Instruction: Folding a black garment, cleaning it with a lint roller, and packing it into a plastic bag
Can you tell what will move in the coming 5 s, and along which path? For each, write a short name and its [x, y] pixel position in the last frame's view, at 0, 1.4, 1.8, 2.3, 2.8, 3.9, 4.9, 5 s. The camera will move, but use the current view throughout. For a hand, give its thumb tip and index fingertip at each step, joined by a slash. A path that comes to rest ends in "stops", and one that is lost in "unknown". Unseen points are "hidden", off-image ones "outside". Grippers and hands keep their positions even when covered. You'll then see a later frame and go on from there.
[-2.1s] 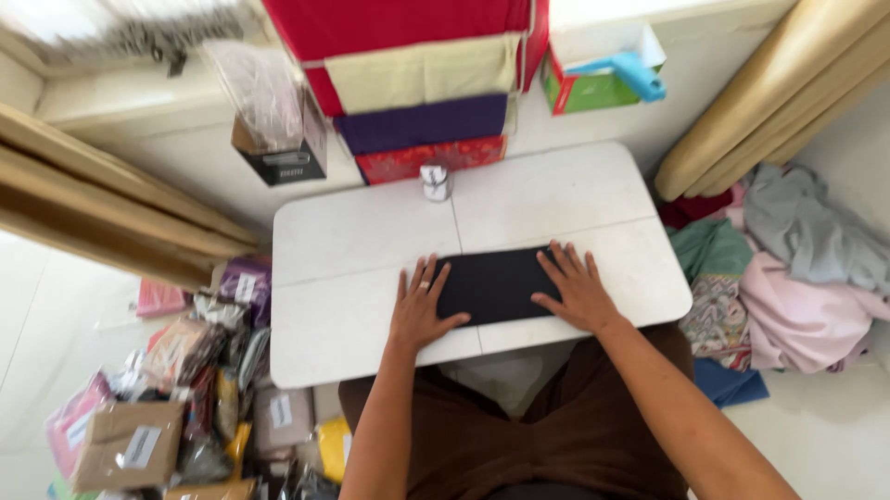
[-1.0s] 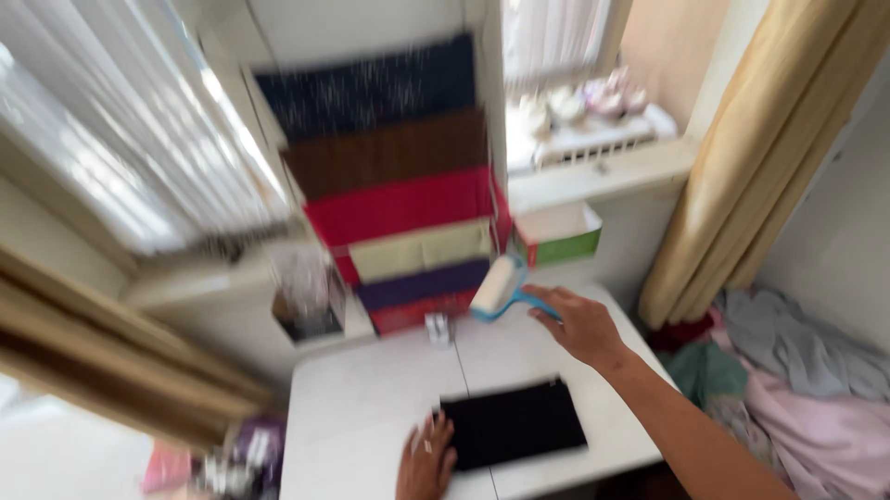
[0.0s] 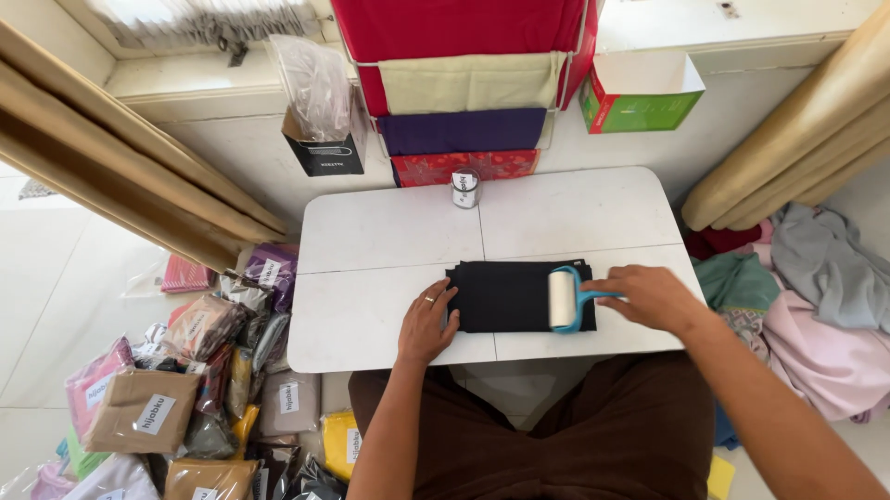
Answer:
black garment: [517, 296] [517, 296] [517, 296] [517, 296] [520, 297] [543, 301] [489, 299] [491, 299]
blue lint roller: [576, 297] [706, 146] [634, 107] [652, 97] stops
left hand: [454, 311]/[454, 289] [474, 320]/[461, 287] [478, 298]/[468, 262] [457, 299]/[443, 266] [466, 304]/[450, 298] [550, 274]/[525, 247] [474, 280]/[463, 278] [480, 289]/[452, 272]
right hand: [598, 299]/[587, 290] [707, 203]/[728, 155] [637, 124]/[658, 97] [647, 206]/[666, 212] [572, 290]/[590, 286] [585, 295]/[594, 292] [480, 293]/[480, 281] [514, 279]/[509, 269]

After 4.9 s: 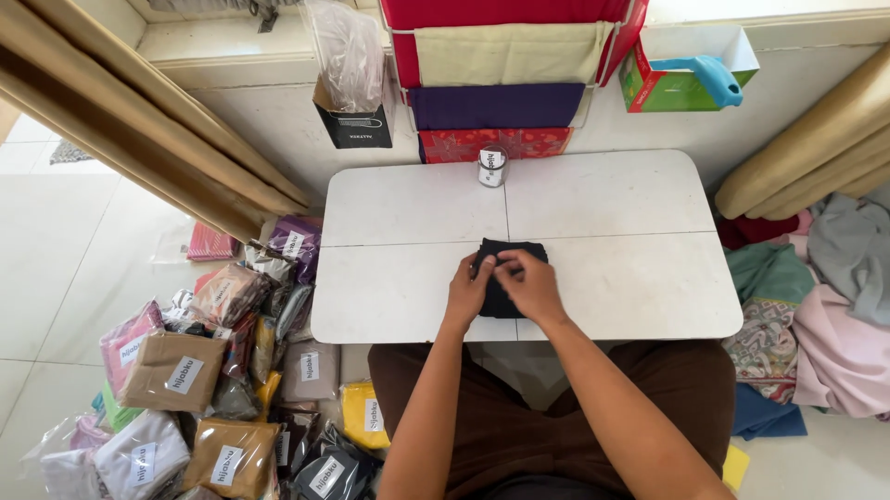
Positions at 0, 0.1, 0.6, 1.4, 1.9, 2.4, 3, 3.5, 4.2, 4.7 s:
clear plastic bag: hidden hidden hidden hidden hidden hidden hidden outside [473, 183] [498, 185]
left hand: [492, 258]/[480, 256] [497, 268]/[469, 249] [500, 301]/[497, 259] [484, 324]/[448, 299] [467, 316]/[444, 284] [454, 312]/[447, 280] [329, 68]/[321, 47] outside [440, 136]/[466, 130] [492, 207]/[486, 173]
right hand: [498, 272]/[498, 259] [534, 259]/[529, 249] [497, 287]/[503, 250] [494, 288]/[501, 246] [494, 306]/[499, 272] [489, 280]/[502, 263] [515, 299]/[515, 268] [512, 285]/[515, 260] [533, 184]/[503, 142] [536, 178]/[537, 166]

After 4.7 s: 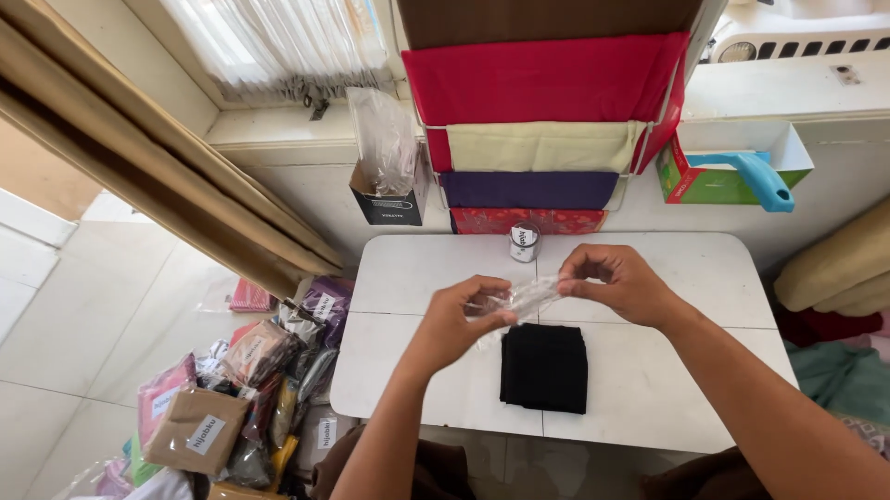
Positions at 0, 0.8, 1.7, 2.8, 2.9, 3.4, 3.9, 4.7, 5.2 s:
clear plastic bag: [523, 299] [452, 274] [432, 278] [441, 324] [439, 325] [441, 314] [488, 267] [483, 279] [468, 313]
left hand: [514, 324]/[510, 288] [451, 262]/[454, 251] [372, 267]/[364, 262] [436, 309]/[436, 302] [427, 310]/[429, 303] [446, 297]/[446, 293] [519, 317]/[524, 325] [534, 329]/[475, 249] [470, 311]/[459, 275]
right hand: [562, 293]/[564, 281] [571, 260]/[572, 260] [530, 301]/[527, 295] [548, 333]/[546, 299] [543, 367]/[541, 322] [575, 363]/[585, 331] [530, 296]/[542, 254] [551, 313]/[558, 298] [529, 333]/[524, 310]

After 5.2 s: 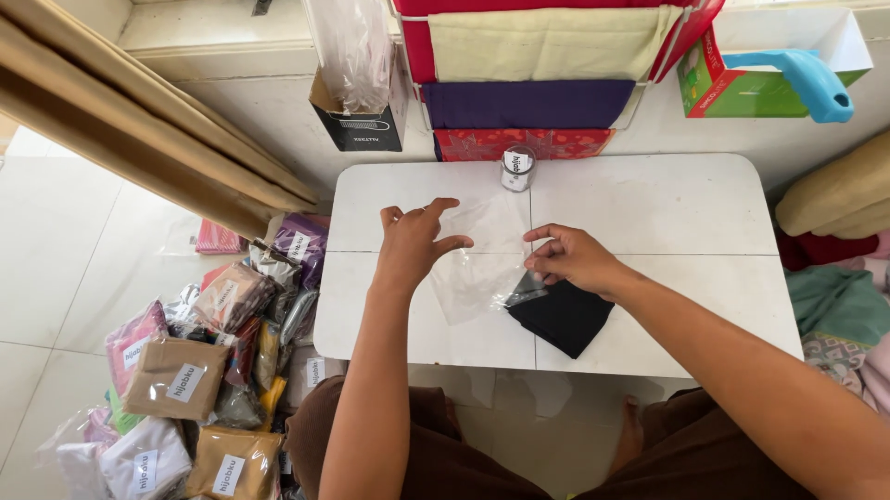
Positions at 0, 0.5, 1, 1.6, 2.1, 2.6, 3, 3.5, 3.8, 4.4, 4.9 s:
black garment: [562, 310] [565, 301] [583, 296] [615, 247] [586, 282] [600, 261] [588, 247] [604, 259] [610, 267] [628, 274] [579, 265]
left hand: [468, 246]/[454, 206] [475, 236]/[468, 229] [492, 231]/[466, 201] [540, 253]/[582, 268] [560, 303]/[570, 257] [502, 237]/[541, 207] [539, 238]/[542, 216] [556, 270]/[555, 217] [553, 265]/[560, 234] [548, 284]/[564, 258] [534, 241]/[544, 223]
right hand: [534, 267]/[527, 242] [562, 294]/[597, 242] [590, 301]/[609, 277] [630, 263]/[628, 241] [624, 313]/[640, 166] [613, 246]/[607, 229] [619, 222]/[606, 208] [629, 256]/[626, 234] [633, 247]/[628, 243] [648, 253]/[639, 253] [607, 282]/[593, 238]

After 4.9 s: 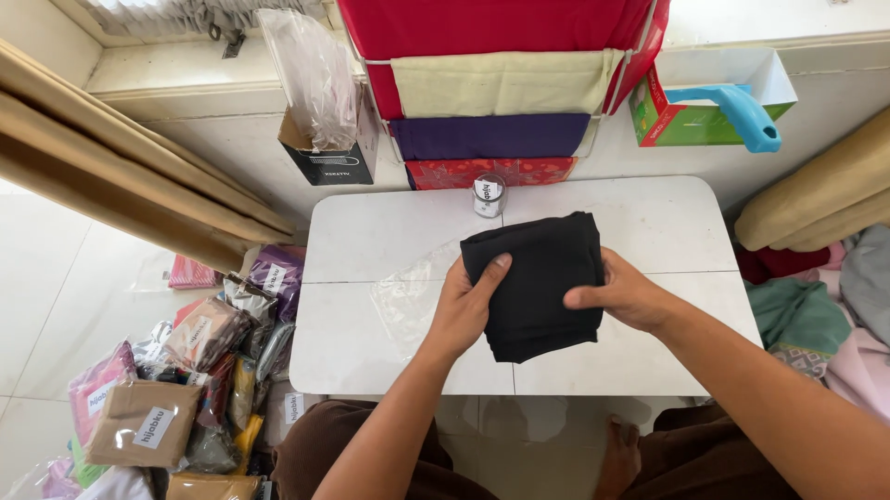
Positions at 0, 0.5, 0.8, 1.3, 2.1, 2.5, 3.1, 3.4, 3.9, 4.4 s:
black garment: [537, 286] [547, 273] [554, 287] [582, 320] [531, 298] [566, 266] [561, 258] [592, 259] [559, 337] [557, 319]
clear plastic bag: [417, 289] [417, 289] [417, 289] [417, 289] [417, 289] [417, 289] [417, 289] [442, 283] [442, 292] [446, 283]
left hand: [499, 263]/[508, 245] [521, 282]/[504, 241] [524, 291]/[520, 258] [533, 332]/[540, 350] [518, 284]/[506, 269] [536, 275]/[522, 244] [578, 330]/[583, 297] [466, 294]/[454, 267] [491, 309]/[486, 286] [485, 291]/[486, 291]
right hand: [572, 299]/[558, 258] [575, 269]/[564, 247] [585, 276]/[580, 256] [604, 319]/[622, 330] [530, 373]/[523, 264] [568, 268]/[567, 245] [551, 252]/[554, 231] [587, 258]/[581, 226] [555, 349]/[524, 315] [553, 316]/[534, 292]

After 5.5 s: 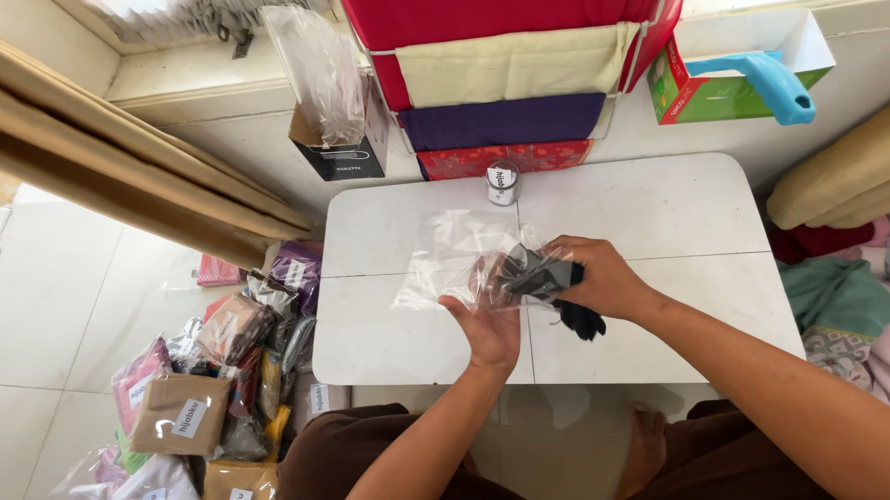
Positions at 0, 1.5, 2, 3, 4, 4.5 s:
black garment: [553, 286] [557, 293] [536, 260] [524, 292] [515, 276] [522, 271]
clear plastic bag: [470, 264] [517, 244] [481, 242] [483, 246] [481, 255] [497, 257]
left hand: [435, 300]/[484, 259] [517, 259]/[528, 267] [467, 245]/[491, 252] [514, 245]/[486, 267] [464, 251]/[515, 251] [478, 259]/[531, 257]
right hand: [543, 297]/[540, 275] [555, 261]/[559, 242] [536, 269]/[536, 259] [525, 286]/[516, 309] [529, 318]/[506, 278] [520, 313]/[506, 273]

